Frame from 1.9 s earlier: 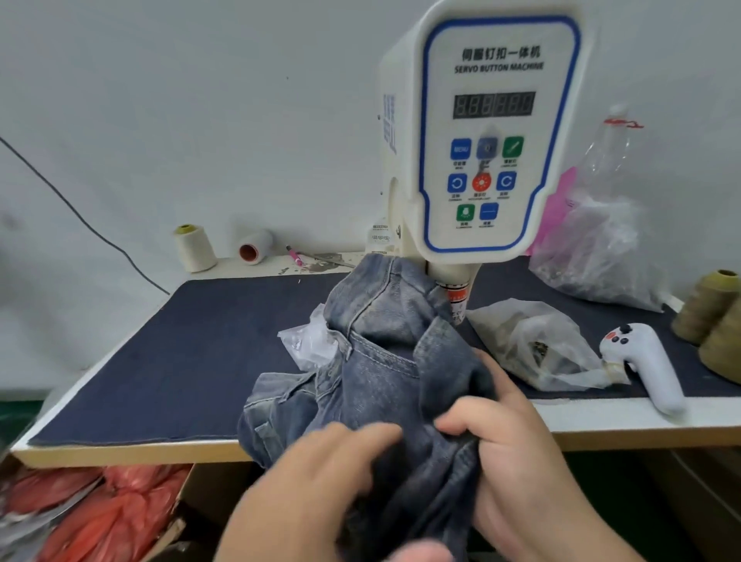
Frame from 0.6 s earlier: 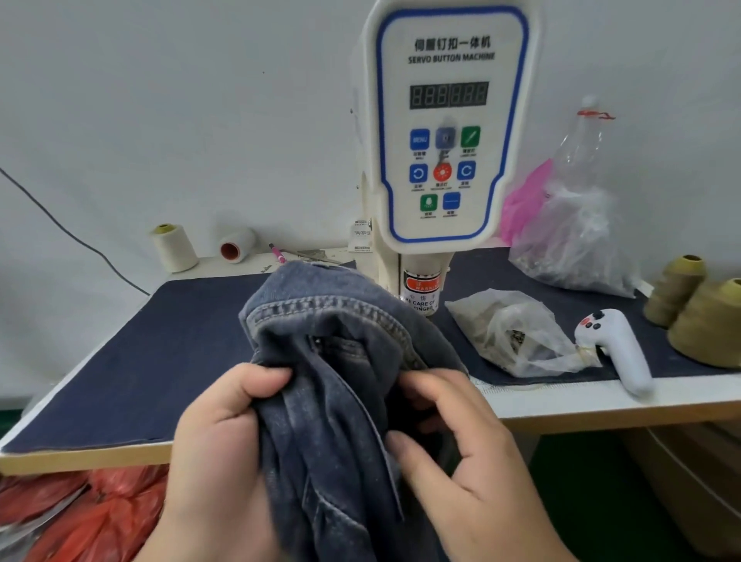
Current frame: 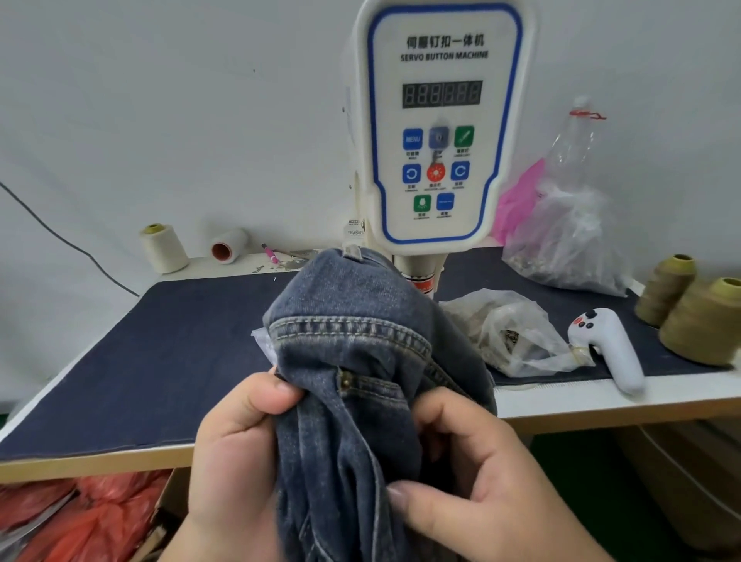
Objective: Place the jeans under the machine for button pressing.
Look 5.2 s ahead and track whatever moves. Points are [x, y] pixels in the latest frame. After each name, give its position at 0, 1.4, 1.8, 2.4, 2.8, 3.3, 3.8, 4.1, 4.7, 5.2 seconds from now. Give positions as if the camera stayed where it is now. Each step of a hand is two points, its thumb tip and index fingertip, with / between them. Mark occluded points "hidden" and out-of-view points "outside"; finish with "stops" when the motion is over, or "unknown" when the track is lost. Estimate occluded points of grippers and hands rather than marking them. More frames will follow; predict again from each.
blue denim jeans: [359, 406] [413, 493] [430, 485] [431, 492] [436, 488] [416, 446] [412, 435] [414, 437] [412, 439] [413, 448]
left hand: [324, 383]/[380, 347] [373, 493]/[355, 412] [425, 486]/[394, 499] [467, 519]/[337, 475] [424, 444]/[408, 466] [400, 367]/[368, 374] [388, 360]/[365, 375] [393, 361]/[372, 376] [394, 360]/[381, 374] [393, 362]/[384, 374]
right hand: [377, 506]/[391, 454] [449, 515]/[489, 530] [434, 457]/[457, 483] [464, 494]/[450, 475] [440, 416]/[432, 427] [429, 352]/[419, 356] [427, 359]/[434, 359] [438, 369]/[453, 362] stops

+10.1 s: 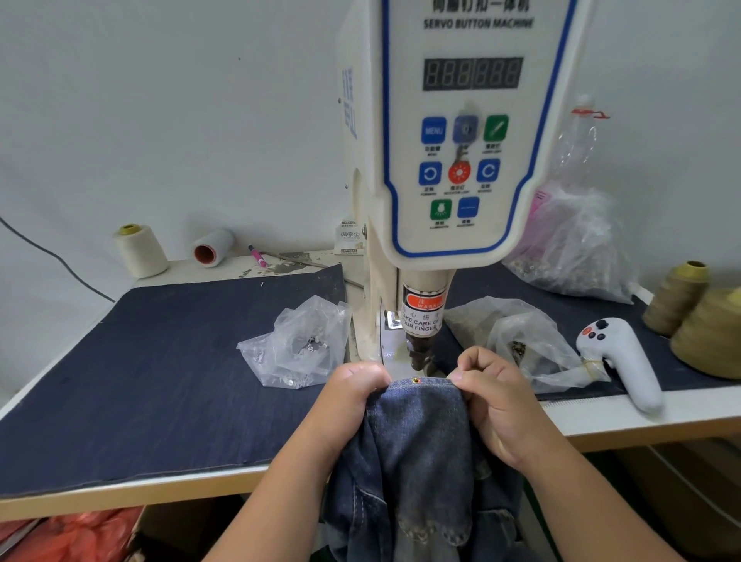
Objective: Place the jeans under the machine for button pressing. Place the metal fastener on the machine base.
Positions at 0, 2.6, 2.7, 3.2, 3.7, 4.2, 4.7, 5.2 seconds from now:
blue denim jeans: [417, 473] [199, 374] [207, 392] [182, 379] stops
small silver metal fastener: hidden hidden hidden hidden hidden hidden [388, 372] [405, 375]
left hand: [390, 383]/[380, 403] [202, 255]/[162, 227] [237, 311]/[191, 279] [311, 340]/[314, 344] [299, 351]/[315, 352] [297, 327]/[306, 328] [381, 370]/[398, 371] [403, 375]/[419, 372]
right hand: [448, 382]/[463, 378] [490, 403]/[493, 381] [509, 382]/[508, 364] [506, 383]/[506, 375] stops

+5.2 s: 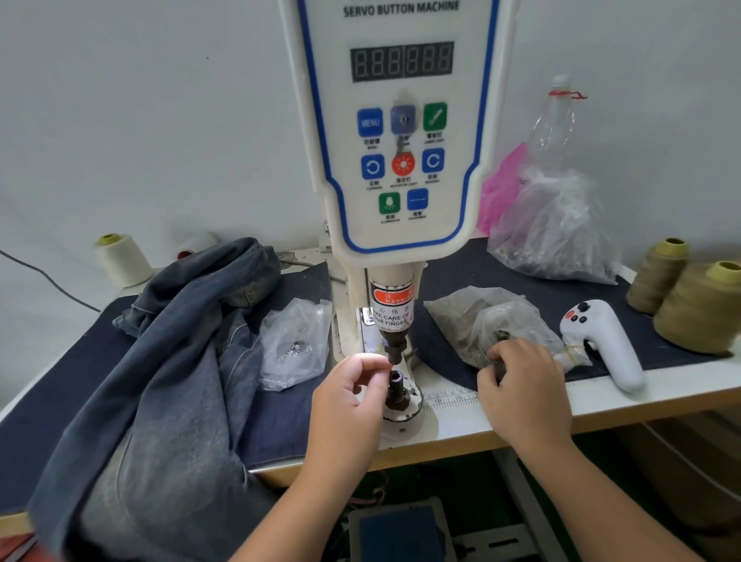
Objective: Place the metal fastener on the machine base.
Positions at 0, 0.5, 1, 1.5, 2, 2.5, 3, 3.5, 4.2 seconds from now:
left hand: [383, 370]/[397, 366] [386, 376]/[393, 364] [324, 348]/[330, 343] [307, 350]/[308, 343] [311, 349]/[311, 349] stops
right hand: [494, 370]/[491, 366] [493, 369]/[490, 366] [506, 358]/[495, 355] [501, 337]/[500, 340] [509, 333]/[509, 341] [506, 336]/[511, 346] [505, 344]/[506, 352] [504, 328]/[505, 344] [406, 377]/[400, 377]

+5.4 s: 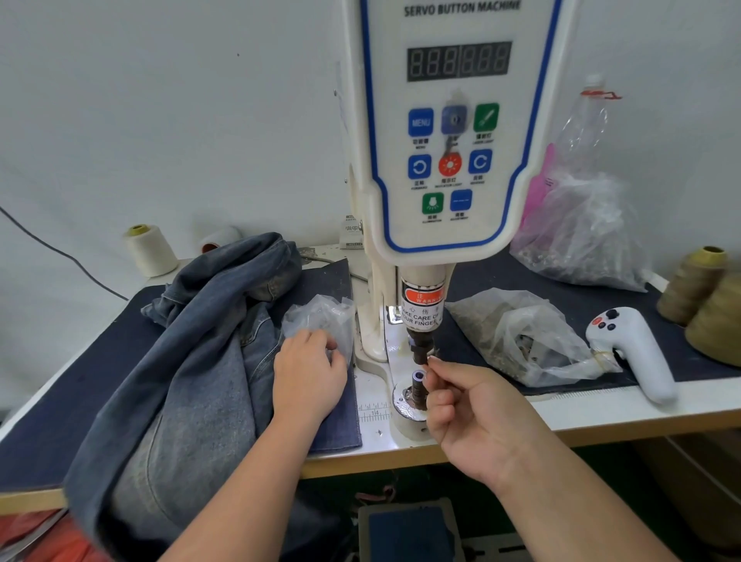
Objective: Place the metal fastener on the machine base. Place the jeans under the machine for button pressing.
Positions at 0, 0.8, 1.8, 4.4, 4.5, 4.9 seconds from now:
left hand: [331, 347]/[332, 343] [331, 346]/[332, 348] [275, 302]/[262, 286] unknown
right hand: [417, 367]/[415, 373] [433, 376]/[411, 359] [490, 401]/[482, 390] unknown

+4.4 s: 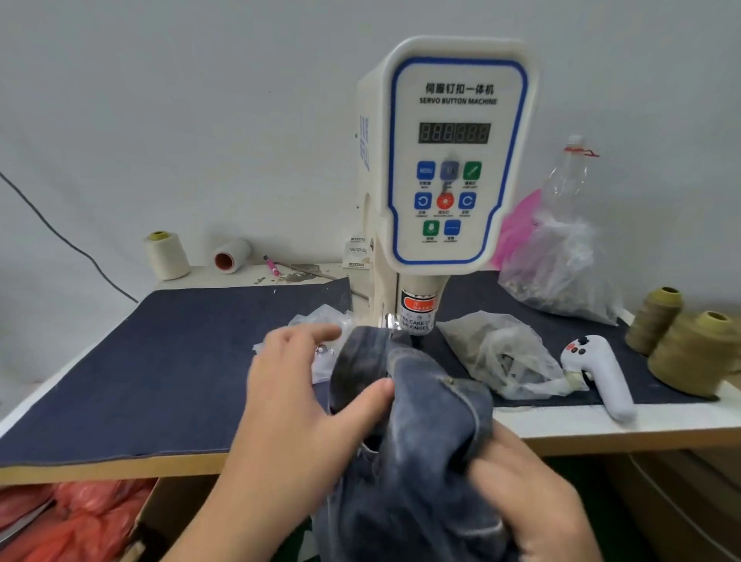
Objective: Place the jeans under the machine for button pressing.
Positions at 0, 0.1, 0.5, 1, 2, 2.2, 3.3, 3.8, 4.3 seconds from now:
blue denim jeans: hidden hidden hidden [335, 451] [414, 473] [417, 486] [428, 483] [414, 456] [414, 437]

